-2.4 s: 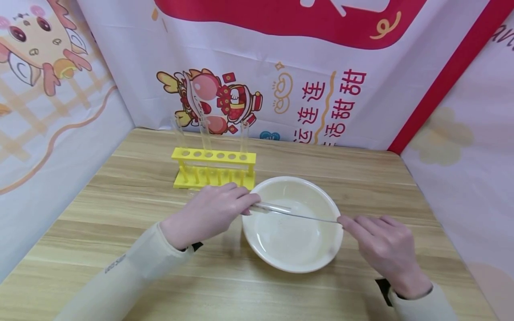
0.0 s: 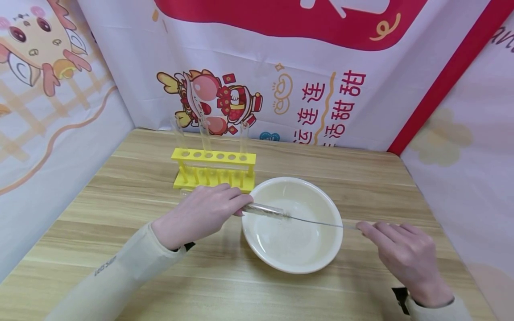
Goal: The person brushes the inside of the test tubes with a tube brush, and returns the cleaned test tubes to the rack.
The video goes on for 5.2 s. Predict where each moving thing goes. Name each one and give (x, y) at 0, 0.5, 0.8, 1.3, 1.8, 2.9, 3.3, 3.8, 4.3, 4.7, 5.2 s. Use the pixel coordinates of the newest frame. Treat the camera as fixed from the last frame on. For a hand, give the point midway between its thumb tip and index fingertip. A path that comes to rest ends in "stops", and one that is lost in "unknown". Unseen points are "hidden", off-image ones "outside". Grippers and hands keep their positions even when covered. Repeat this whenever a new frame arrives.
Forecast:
wire test tube brush: (314, 222) (315, 223) (311, 228) (304, 232) (303, 231) (291, 223) (282, 219) (262, 212) (260, 211) (258, 211) (255, 210)
clear glass test tube: (234, 204) (233, 205) (231, 206) (228, 204) (227, 203) (236, 204) (241, 203) (248, 205) (249, 208) (248, 209) (243, 208)
left hand: (245, 207) (244, 208) (243, 211) (240, 209) (243, 209) (251, 209) (256, 209) (262, 209) (264, 210) (262, 210) (253, 211)
right hand: (362, 223) (361, 225) (357, 232) (344, 242) (342, 240) (332, 239) (326, 243) (308, 245) (302, 240) (301, 234) (300, 224)

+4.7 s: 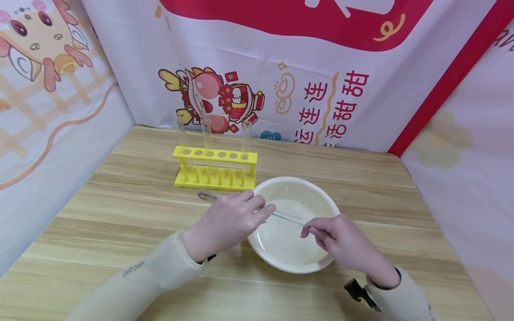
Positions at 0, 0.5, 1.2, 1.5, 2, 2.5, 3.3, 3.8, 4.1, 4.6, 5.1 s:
wire test tube brush: (260, 210) (257, 209) (265, 210) (271, 211) (279, 212) (284, 213) (292, 213) (294, 215) (296, 216) (305, 220) (335, 221)
clear glass test tube: (250, 208) (245, 207) (241, 204) (238, 204) (234, 202) (231, 202) (229, 202) (228, 203) (227, 204) (226, 205) (211, 189)
left hand: (264, 209) (255, 210) (252, 209) (249, 210) (246, 208) (244, 206) (241, 205) (241, 207) (241, 208) (240, 209) (227, 199)
right hand: (303, 234) (301, 223) (314, 218) (325, 217) (333, 216) (337, 214) (344, 214) (348, 216) (349, 218) (355, 222) (384, 223)

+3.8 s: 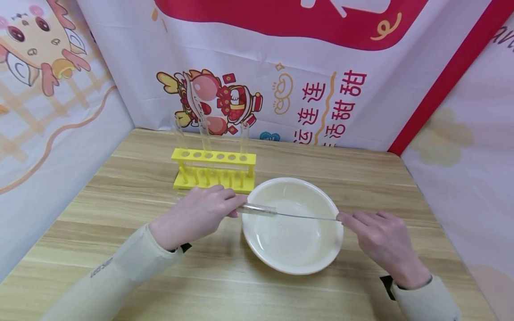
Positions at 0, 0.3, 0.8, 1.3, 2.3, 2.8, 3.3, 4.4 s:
wire test tube brush: (293, 216) (295, 217) (305, 220) (335, 222) (328, 224) (326, 225) (324, 227) (322, 228)
clear glass test tube: (226, 205) (226, 206) (225, 207) (210, 191) (208, 137) (222, 119) (227, 129) (231, 150)
left hand: (240, 208) (240, 210) (239, 210) (226, 201) (224, 139) (223, 116) (230, 124) (232, 144)
right hand: (348, 216) (349, 218) (355, 222) (383, 223) (378, 227) (374, 228) (372, 231) (365, 232)

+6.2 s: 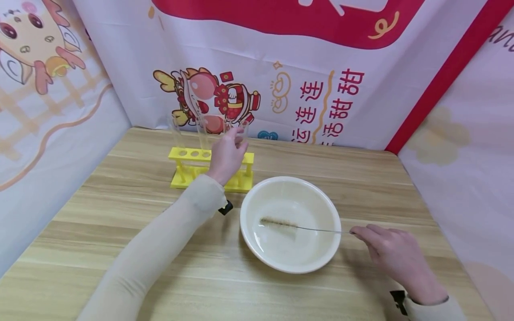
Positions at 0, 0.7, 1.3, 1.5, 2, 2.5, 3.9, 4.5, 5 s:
wire test tube brush: (311, 229) (321, 219) (326, 214) (326, 215) (319, 218) (318, 219) (294, 216) (275, 213) (264, 210)
clear glass test tube: (243, 150) (242, 124) (219, 178) (209, 184) (210, 192) (217, 195) (236, 197) (249, 203) (256, 207)
left hand: (244, 135) (243, 114) (243, 181) (233, 191) (233, 197) (239, 202) (258, 202) (272, 206) (279, 209)
right hand: (351, 233) (364, 232) (370, 229) (372, 228) (368, 230) (367, 231) (337, 228) (321, 227) (318, 221)

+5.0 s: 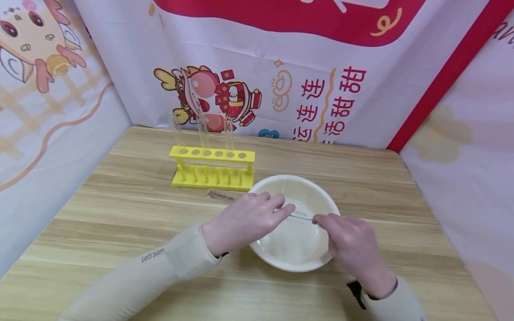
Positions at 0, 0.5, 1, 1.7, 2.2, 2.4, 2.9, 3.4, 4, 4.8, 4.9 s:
wire test tube brush: (266, 209) (271, 212) (268, 211) (264, 211) (268, 209) (269, 209) (272, 210) (278, 211) (286, 213) (297, 214) (297, 215)
clear glass test tube: (258, 205) (259, 207) (256, 206) (252, 205) (251, 201) (249, 201) (247, 200) (246, 198) (242, 198) (238, 195) (239, 195)
left hand: (280, 207) (271, 210) (257, 209) (250, 204) (250, 203) (248, 203) (248, 203) (247, 201) (244, 199) (241, 195) (240, 194)
right hand: (319, 219) (330, 213) (321, 215) (312, 230) (315, 229) (316, 230) (318, 231) (324, 232) (331, 234) (340, 236) (342, 237)

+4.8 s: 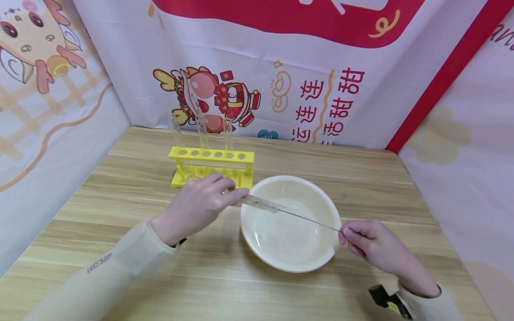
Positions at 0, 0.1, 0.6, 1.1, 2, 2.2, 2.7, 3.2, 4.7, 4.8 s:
wire test tube brush: (295, 215) (296, 215) (300, 218) (301, 221) (303, 220) (301, 222) (298, 217) (295, 218) (282, 222) (279, 222)
clear glass test tube: (237, 195) (237, 196) (235, 197) (234, 197) (234, 200) (234, 201) (231, 201) (229, 204) (235, 208) (235, 208)
left hand: (239, 195) (238, 195) (236, 196) (235, 198) (238, 202) (238, 202) (234, 203) (233, 207) (238, 213) (240, 213)
right hand: (338, 236) (339, 237) (343, 239) (345, 243) (345, 240) (344, 237) (344, 231) (342, 225) (333, 221) (330, 221)

